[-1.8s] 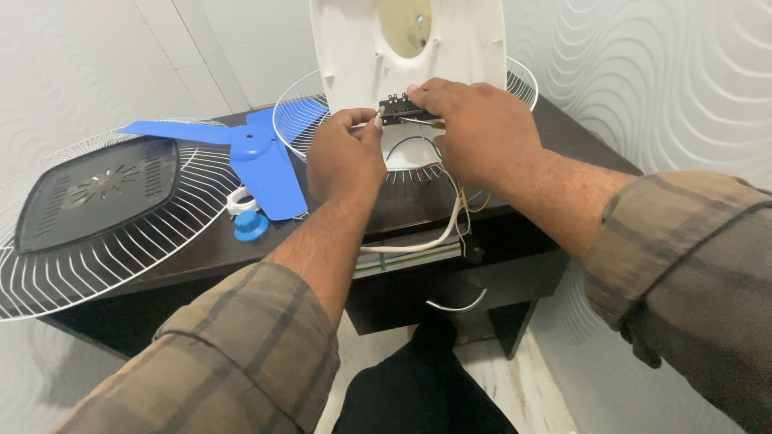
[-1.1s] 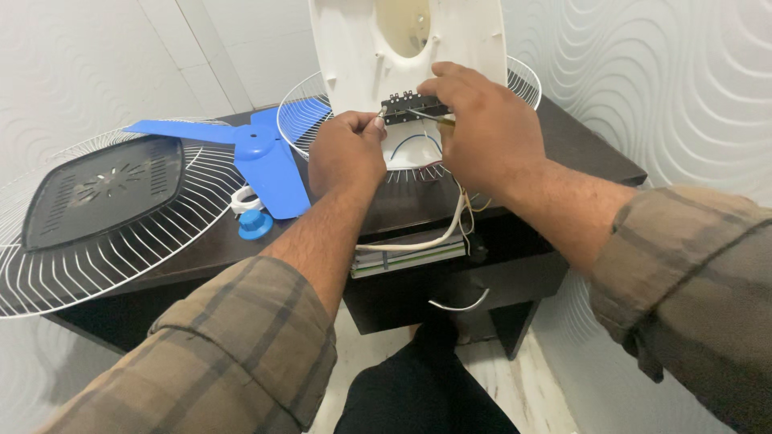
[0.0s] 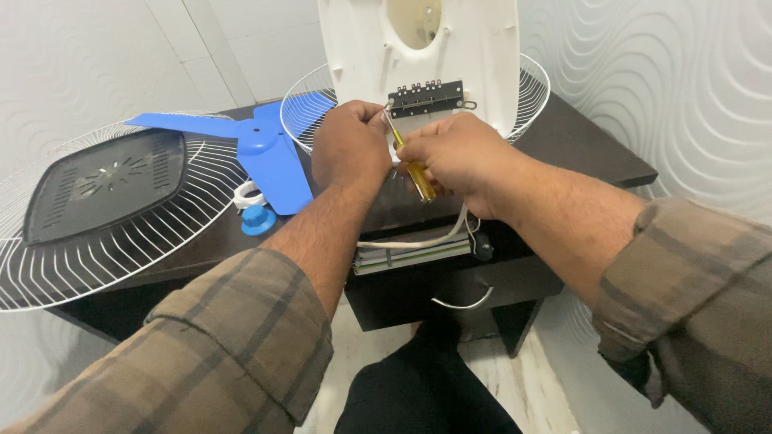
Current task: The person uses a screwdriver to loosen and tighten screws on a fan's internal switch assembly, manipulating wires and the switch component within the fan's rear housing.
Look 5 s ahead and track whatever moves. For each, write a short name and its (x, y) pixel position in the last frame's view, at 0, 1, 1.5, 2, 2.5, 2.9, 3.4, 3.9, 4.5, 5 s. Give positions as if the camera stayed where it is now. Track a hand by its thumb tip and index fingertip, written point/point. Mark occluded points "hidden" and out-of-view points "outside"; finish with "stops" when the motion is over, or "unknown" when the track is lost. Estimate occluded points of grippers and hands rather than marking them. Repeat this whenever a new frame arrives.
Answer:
yellow-handled screwdriver: (410, 163) (410, 154) (411, 151) (407, 152) (412, 150) (411, 150) (411, 143) (407, 151) stops
left hand: (386, 115)/(384, 119) (385, 117)/(383, 117) (384, 116)/(383, 118) (383, 119)/(382, 118) (386, 120)/(382, 120) (387, 120)/(385, 120) (387, 121)/(384, 119) (379, 123)/(372, 115) (374, 124)/(376, 151) (393, 148)/(374, 174)
right hand: (401, 150)/(393, 161) (409, 134)/(397, 145) (417, 131)/(394, 143) (411, 130)/(388, 123) (402, 137)/(392, 125) (406, 131)/(398, 128) (406, 123)/(392, 130) (403, 133)/(393, 131) (405, 139)/(396, 135) (395, 142)/(384, 140)

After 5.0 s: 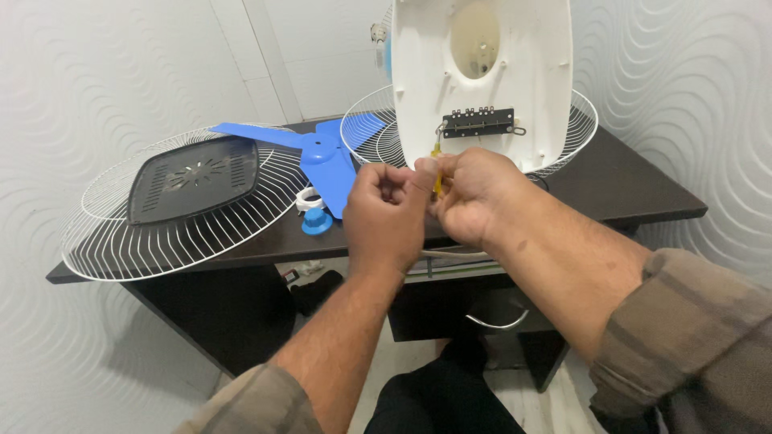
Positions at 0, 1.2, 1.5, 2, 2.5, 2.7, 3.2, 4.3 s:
yellow-handled screwdriver: (437, 166) (425, 168) (423, 170) (425, 168) (422, 176) (420, 175) (428, 177) (437, 178)
left hand: (429, 164)/(410, 186) (424, 200)/(425, 178) (421, 195)/(425, 173) (411, 164)/(413, 169) (412, 181)/(417, 188) (409, 180)/(415, 188) (418, 183)/(427, 194) (432, 178)/(437, 193)

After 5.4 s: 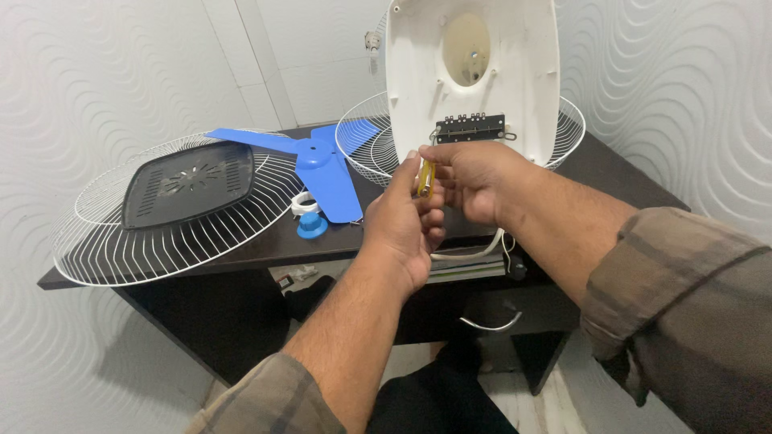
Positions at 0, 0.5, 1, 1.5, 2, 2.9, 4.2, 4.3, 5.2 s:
yellow-handled screwdriver: (427, 170) (430, 164) (428, 163) (426, 162) (426, 154) stops
left hand: (413, 159)/(432, 186) (420, 161)/(424, 170) (436, 166)/(407, 157) (412, 153)/(415, 161) (428, 165)/(398, 151) (430, 158)/(396, 148) (431, 159)/(402, 143) (430, 159)/(400, 144) (425, 158)/(396, 148)

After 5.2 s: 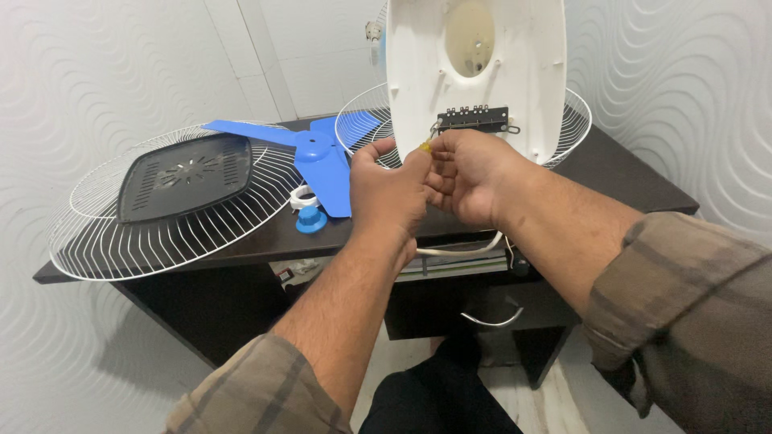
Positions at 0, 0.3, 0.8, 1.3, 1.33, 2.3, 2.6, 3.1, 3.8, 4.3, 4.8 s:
yellow-handled screwdriver: (426, 147) (424, 158) (423, 151) (421, 148) (421, 147) (511, 175) (586, 168) (547, 196) (535, 198) (535, 201) (509, 173)
white cable with colored wires: (461, 253) (461, 253) (461, 253) (461, 253) (461, 253) (461, 253) (461, 253) (460, 238) (398, 232) (463, 234) (465, 233)
black box capacitor: (520, 265) (520, 265) (520, 265) (520, 265) (520, 265) (520, 265) (520, 265) (520, 265) (517, 245) (479, 168) (465, 174)
left hand: (424, 152)/(394, 141) (441, 169)/(401, 147) (424, 156)/(413, 152) (423, 155)/(396, 141) (424, 156)/(395, 141) (438, 192)/(433, 192) (459, 197)/(445, 198) (479, 238)/(473, 207) (499, 244)/(520, 193) (466, 178)/(468, 197) (466, 205)/(459, 214)
right hand: (435, 142)/(423, 150) (425, 138)/(421, 150) (427, 144)/(421, 159) (424, 147)/(415, 155) (424, 150)/(415, 157) (505, 145)/(499, 157) (549, 178)/(556, 174) (518, 198)/(514, 205) (509, 176)/(501, 181) (502, 165)/(508, 179) (461, 198)/(468, 159)

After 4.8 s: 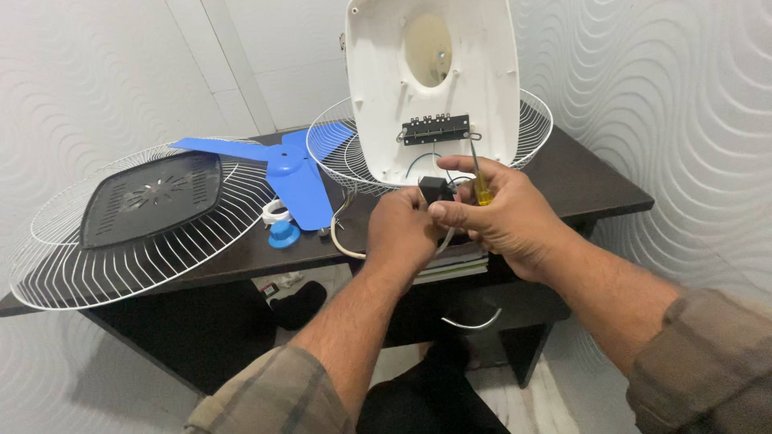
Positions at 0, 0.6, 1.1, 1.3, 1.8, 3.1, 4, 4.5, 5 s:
yellow-handled screwdriver: (481, 183) (509, 161) (471, 168) (478, 157) (468, 173) (506, 118) (476, 64) (461, 36) (481, 86)
white cable with colored wires: (442, 246) (428, 256) (428, 256) (428, 256) (427, 256) (407, 250) (395, 183) (397, 173) (399, 174)
black box capacitor: (434, 190) (452, 143) (440, 143) (432, 150) (434, 145) (446, 136) (430, 31) (429, 63) (426, 66)
left hand: (441, 216)/(435, 225) (426, 164)/(434, 181) (430, 160)/(433, 166) (447, 168)/(444, 169) (442, 167)/(440, 164) (341, 240)/(337, 242) (350, 184)/(344, 189) (362, 169)/(354, 177) (369, 171)/(359, 180)
right hand: (435, 212)/(440, 170) (457, 162)/(475, 144) (427, 205)/(441, 129) (442, 184)/(443, 149) (449, 174)/(450, 166) (469, 127)/(479, 125) (449, 30)/(453, 49) (445, 69)/(449, 76) (452, 118)/(467, 114)

